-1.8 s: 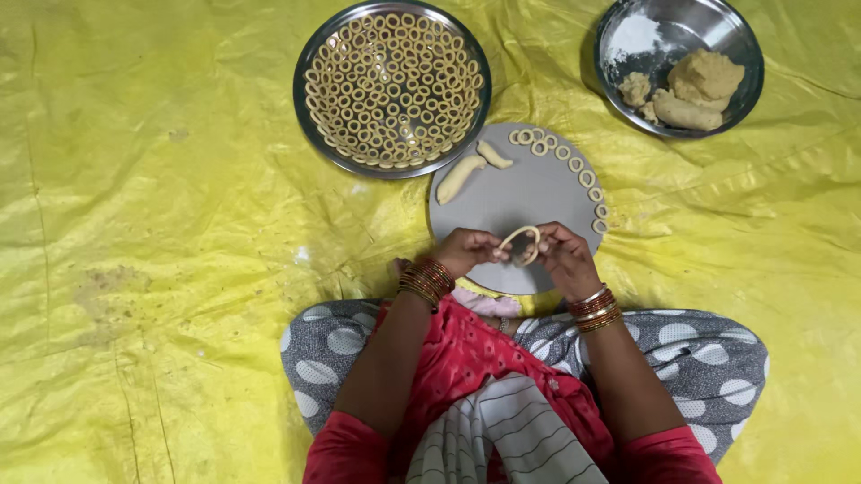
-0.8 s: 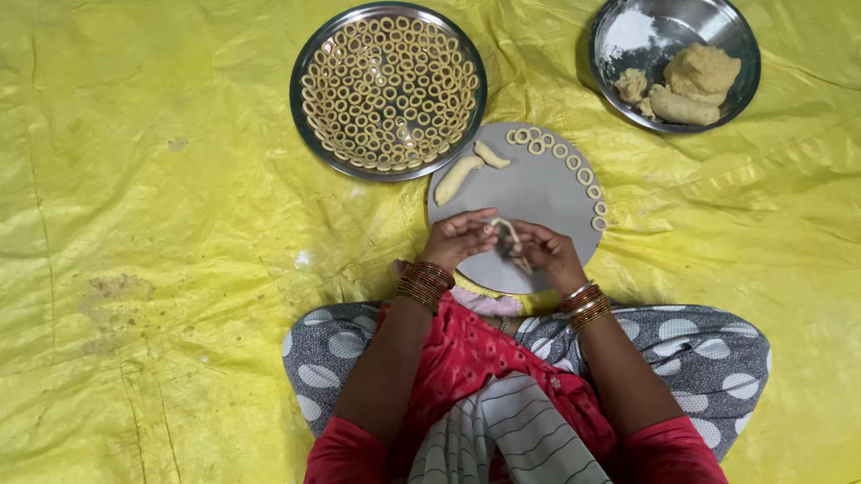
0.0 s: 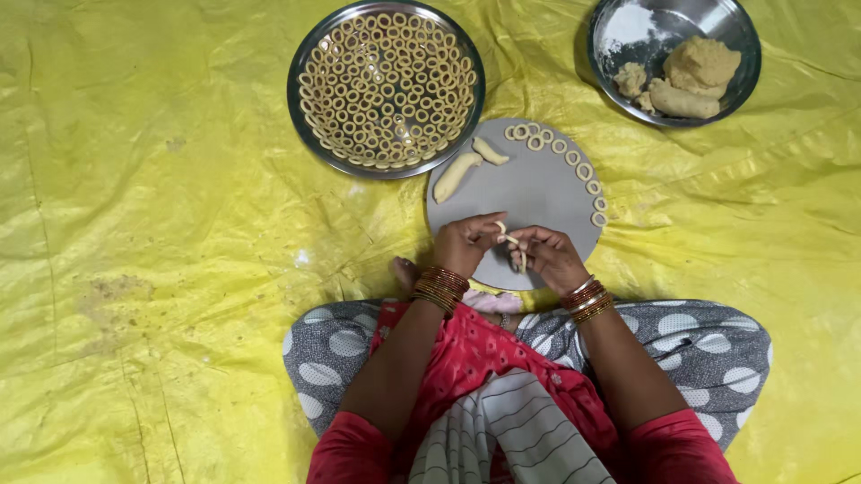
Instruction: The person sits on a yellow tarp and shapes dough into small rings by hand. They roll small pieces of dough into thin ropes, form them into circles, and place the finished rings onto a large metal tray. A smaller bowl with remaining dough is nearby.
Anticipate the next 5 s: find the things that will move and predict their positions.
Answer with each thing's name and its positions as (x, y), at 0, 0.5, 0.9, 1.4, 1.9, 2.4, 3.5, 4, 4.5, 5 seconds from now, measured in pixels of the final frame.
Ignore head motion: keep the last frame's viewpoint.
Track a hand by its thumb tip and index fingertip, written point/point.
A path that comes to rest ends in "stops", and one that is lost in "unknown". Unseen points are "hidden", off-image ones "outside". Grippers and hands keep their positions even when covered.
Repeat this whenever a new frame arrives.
thin dough rope: (513, 241) (513, 243) (523, 248) (512, 240) (516, 248) (525, 254) (525, 254) (511, 242) (513, 241) (501, 235)
small dough ring: hidden hidden (495, 229) (494, 229) (495, 236) (502, 237) (497, 141) stops
left hand: (499, 235)/(502, 212) (503, 240)/(511, 214) (492, 234)/(498, 207) (491, 229)/(491, 210) (498, 237)/(495, 215) (490, 237)/(495, 212) (483, 215)/(480, 206) (482, 229)/(491, 212) (490, 240)/(499, 233) (494, 226)/(499, 212)
right hand: (526, 242)/(517, 241) (525, 241)/(513, 238) (532, 242)/(518, 233) (516, 253)/(505, 230) (523, 244)/(514, 221) (519, 239)/(509, 231) (509, 150)/(507, 138) (520, 244)/(521, 233) (519, 241)/(515, 235) (507, 251)/(497, 230)

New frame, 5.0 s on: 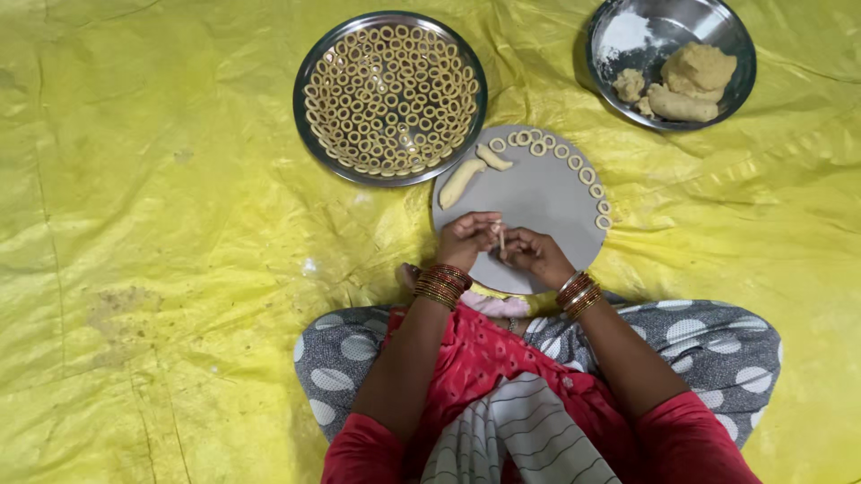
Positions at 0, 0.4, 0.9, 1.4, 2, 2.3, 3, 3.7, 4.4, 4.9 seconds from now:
thin dough rope: (502, 242) (506, 248) (515, 255) (514, 245) (506, 258) (506, 258) (506, 258) (506, 258) (499, 251) (514, 242)
small dough ring: hidden hidden hidden (492, 228) (488, 247) (488, 245) (498, 236) (513, 152) (506, 148) (506, 148)
left hand: (494, 233)/(499, 218) (488, 236)/(499, 224) (494, 242)/(517, 224) (489, 227)/(482, 199) (468, 233)/(473, 213) (470, 234)/(473, 216) (491, 241)/(487, 218) (485, 225)/(470, 198) (477, 227)/(488, 213) (496, 248)/(503, 235)
right hand: (507, 257)/(497, 236) (513, 247)/(501, 243) (516, 245)/(504, 244) (521, 240)/(511, 235) (509, 241)/(504, 226) (495, 250)/(493, 237) (509, 235)/(503, 229) (525, 147)/(522, 142) (507, 259)/(507, 248) (528, 240)/(519, 234)

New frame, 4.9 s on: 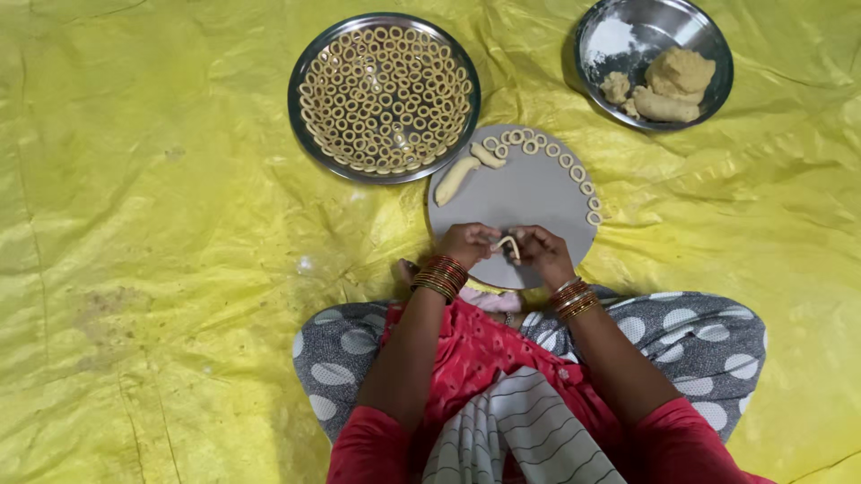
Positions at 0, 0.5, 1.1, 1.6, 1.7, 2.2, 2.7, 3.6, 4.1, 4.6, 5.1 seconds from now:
small dough ring: hidden hidden hidden hidden hidden (490, 228) (495, 228) (501, 236) (528, 157) (522, 146) (523, 146)
left hand: (493, 248)/(500, 235) (496, 236)/(498, 222) (495, 232)/(500, 215) (491, 237)/(507, 224) (494, 237)/(511, 218) (487, 227)/(485, 202) (498, 231)/(492, 207) (490, 230)/(493, 213) (484, 212)/(484, 210) (482, 210)/(482, 211) (488, 221)/(483, 209)
right hand: (525, 240)/(515, 234) (510, 248)/(507, 239) (512, 245)/(503, 243) (514, 242)/(506, 244) (514, 243)/(506, 244) (523, 239)/(515, 238) (506, 245)/(510, 238) (514, 234)/(507, 232) (538, 156)/(537, 152) (529, 144)/(533, 141) (502, 166)/(504, 153)

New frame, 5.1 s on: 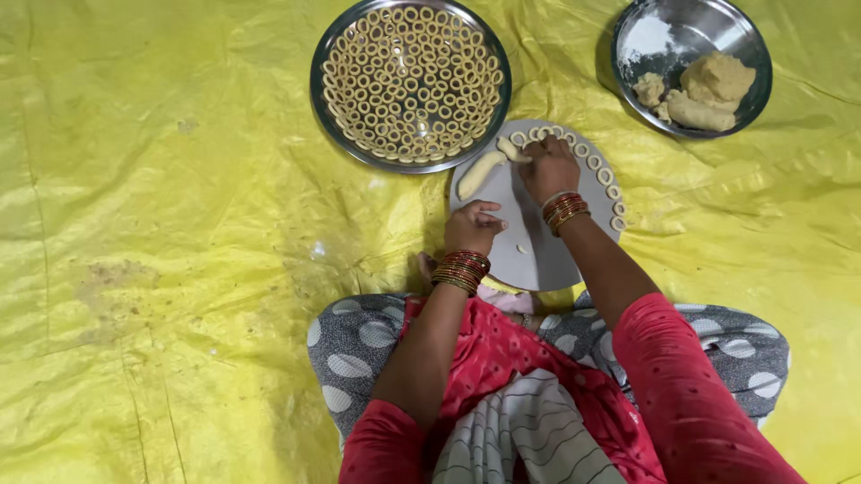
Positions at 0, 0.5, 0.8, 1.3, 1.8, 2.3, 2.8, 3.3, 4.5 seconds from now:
short piece of dough: (513, 151) (519, 207) (528, 228) (533, 238) (530, 235) (543, 229) (525, 250) (542, 232) hidden
left hand: (505, 224)/(500, 210) (510, 206)/(499, 183) (517, 227)/(519, 221) (512, 239)/(514, 234) (506, 242)/(502, 236) (486, 178)/(479, 162) (488, 178)/(478, 162) (489, 183)/(468, 142) (466, 240)/(464, 244)
right hand: (523, 167)/(525, 153) (536, 213)/(526, 193) (527, 240)/(523, 222) (527, 248)/(527, 232) (524, 241)/(524, 228) (528, 231)/(542, 222) (515, 251)/(531, 252) (555, 234)/(555, 228) (491, 223)/(535, 193)

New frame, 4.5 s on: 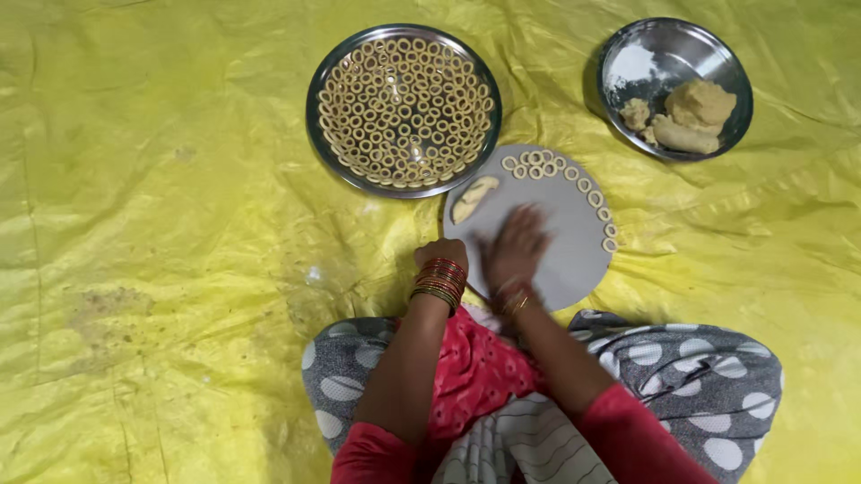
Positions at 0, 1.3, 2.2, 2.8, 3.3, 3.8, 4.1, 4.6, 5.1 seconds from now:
short piece of dough: hidden hidden (545, 210) (531, 223) (540, 214) (532, 222) (528, 227) (520, 236) (521, 240)
left hand: (455, 255)/(453, 258) (450, 253)/(450, 258) (455, 260)/(452, 259) (458, 263)/(455, 259) (456, 259)/(454, 258) (462, 265)/(455, 258) (466, 268)/(455, 259) (457, 262)/(455, 256) (467, 272)/(455, 260)
right hand: (479, 238)/(521, 208) (500, 219)/(546, 193) (537, 206)/(587, 187) (494, 241)/(543, 217) (508, 217)/(553, 195) (510, 211)/(558, 189) (496, 230)/(539, 200) (475, 277)/(518, 240) (486, 276)/(530, 245)

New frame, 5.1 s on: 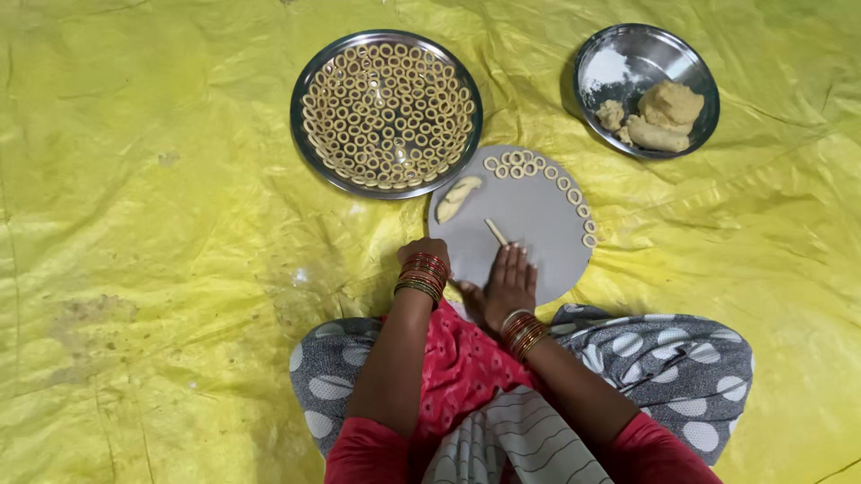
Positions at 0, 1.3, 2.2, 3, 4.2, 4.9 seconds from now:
short piece of dough: (502, 239) (503, 240) (514, 221) (510, 244) hidden (511, 242)
right hand: (469, 275)/(511, 244) (475, 273)/(517, 241) (480, 229)/(525, 204) (460, 254)/(495, 221) (473, 219)/(509, 189) (466, 249)/(500, 212)

